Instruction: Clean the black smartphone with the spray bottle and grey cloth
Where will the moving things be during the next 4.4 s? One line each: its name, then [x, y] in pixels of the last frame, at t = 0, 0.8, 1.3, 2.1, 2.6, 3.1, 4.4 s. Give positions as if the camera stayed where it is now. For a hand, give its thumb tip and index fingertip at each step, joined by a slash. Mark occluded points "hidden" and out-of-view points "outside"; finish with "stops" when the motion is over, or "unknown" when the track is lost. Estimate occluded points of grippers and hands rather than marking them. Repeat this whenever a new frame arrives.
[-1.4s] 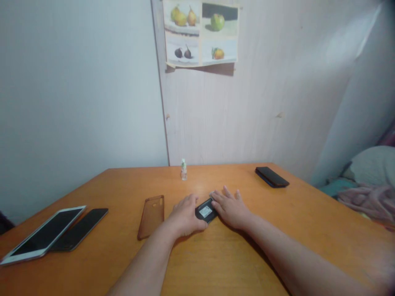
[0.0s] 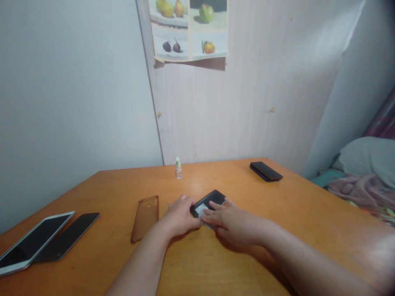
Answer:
small grey cloth: [206, 220] [203, 218] [201, 211] [197, 203] [206, 195] [216, 191] [209, 207]
left hand: [199, 222]/[195, 210] [200, 222]/[196, 211] [201, 222]/[195, 209] [201, 223]/[195, 200] [201, 224]/[195, 200] [201, 224]/[195, 199] [201, 223]/[197, 210]
right hand: [220, 226]/[202, 218] [210, 220]/[203, 215] [206, 215]/[199, 211] [202, 209]/[197, 201] [208, 203]/[204, 196] [215, 199]/[213, 191] [213, 221]/[205, 213]

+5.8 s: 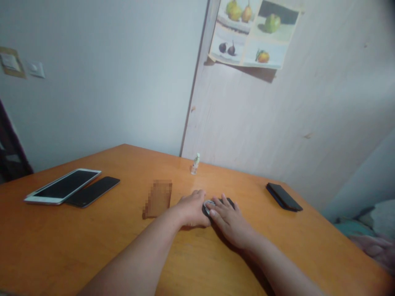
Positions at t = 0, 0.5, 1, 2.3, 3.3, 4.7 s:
small grey cloth: [209, 203] [219, 198] [226, 199] [225, 199] [221, 212] [228, 204]
left hand: [209, 223]/[207, 199] [209, 225]/[207, 200] [209, 226]/[207, 200] [209, 226]/[207, 205] [209, 226]/[207, 209] [209, 223]/[205, 208]
right hand: [213, 212]/[209, 204] [220, 208]/[218, 200] [224, 207]/[223, 199] [224, 212]/[223, 201] [229, 227]/[219, 216] [231, 211]/[226, 207]

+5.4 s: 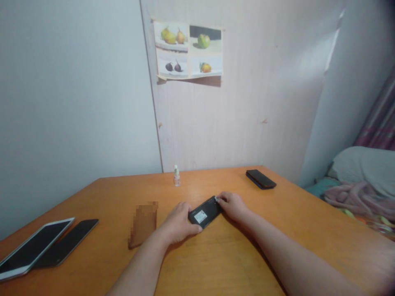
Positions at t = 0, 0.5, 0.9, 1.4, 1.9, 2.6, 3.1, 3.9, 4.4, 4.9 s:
black smartphone with white sticker: [205, 213] [207, 204] [209, 204] stops
small grey cloth: [217, 199] [223, 189] [223, 188] hidden hidden [208, 198] [209, 199] [208, 199] [203, 203] [201, 206]
left hand: [198, 229]/[192, 216] [195, 217]/[197, 204] [196, 211]/[198, 202] [199, 212]/[200, 208] [199, 211]/[200, 208] [199, 212]/[200, 208] [199, 212]/[200, 208] [200, 212]/[199, 202] stops
right hand: [219, 201]/[216, 202] [223, 188]/[220, 191] [224, 187]/[222, 192] [218, 192]/[216, 196] [219, 191]/[216, 195] [212, 197]/[208, 197] [214, 196]/[210, 198] [210, 201]/[206, 203] [208, 204]/[203, 206] [208, 205]/[203, 207]

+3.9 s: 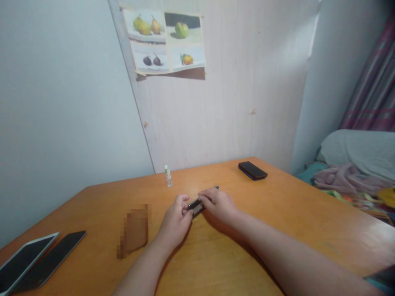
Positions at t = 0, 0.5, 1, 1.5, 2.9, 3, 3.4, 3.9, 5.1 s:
small grey cloth: [199, 197] [195, 201] [192, 205] [196, 201] [202, 195] [211, 185] [213, 185] [215, 193] [205, 199]
right hand: [201, 199]/[197, 201] [199, 203]/[195, 204] [199, 204]/[194, 206] [202, 199]/[198, 201] [205, 195]/[201, 195] [211, 188]/[208, 189] [213, 186]/[211, 189] [216, 195]/[216, 196] [209, 198]/[208, 199]

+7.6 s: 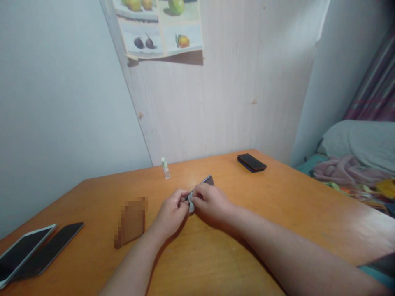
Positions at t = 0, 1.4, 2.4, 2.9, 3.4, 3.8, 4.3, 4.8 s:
black smartphone with white sticker: [199, 192] [196, 194] [196, 195] [197, 197] [196, 199] stops
small grey cloth: [192, 202] [204, 198] [214, 193] [212, 194] [213, 194] [215, 185] [212, 189] [207, 192]
left hand: [188, 204]/[193, 196] [187, 202]/[187, 198] [193, 212]/[190, 201] [192, 213]/[189, 204] [193, 215]/[190, 209] [197, 217]/[190, 204] stops
right hand: [197, 200]/[197, 203] [209, 193]/[208, 192] [218, 189]/[216, 189] [216, 191]/[213, 189] [216, 192]/[214, 189] [217, 182]/[215, 182] [217, 187]/[213, 187] [206, 199]/[205, 199]

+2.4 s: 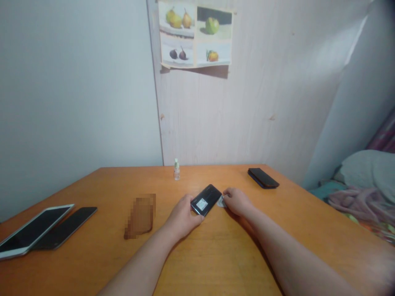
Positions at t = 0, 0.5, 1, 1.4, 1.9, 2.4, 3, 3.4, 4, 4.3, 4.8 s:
small grey cloth: [222, 201] [220, 202] [220, 203] [224, 193] [220, 197] [216, 200] [204, 208] [200, 210] hidden hidden hidden
left hand: [201, 217]/[198, 205] [200, 217]/[198, 208] [200, 220]/[197, 213] [204, 222]/[198, 208] [202, 221]/[199, 207] [203, 221]/[199, 209] [203, 221]/[199, 209] [202, 220]/[199, 210] [203, 219]/[197, 202] [202, 219]/[197, 198] [204, 221]/[198, 206]
right hand: [226, 199]/[224, 198] [224, 200]/[221, 198] [225, 201]/[222, 198] [227, 192]/[225, 191] [226, 196]/[222, 195] [215, 206]/[213, 206] [205, 215]/[204, 221] [203, 214]/[202, 220] [201, 212]/[195, 210] [200, 213]/[195, 207] [209, 209]/[207, 201]

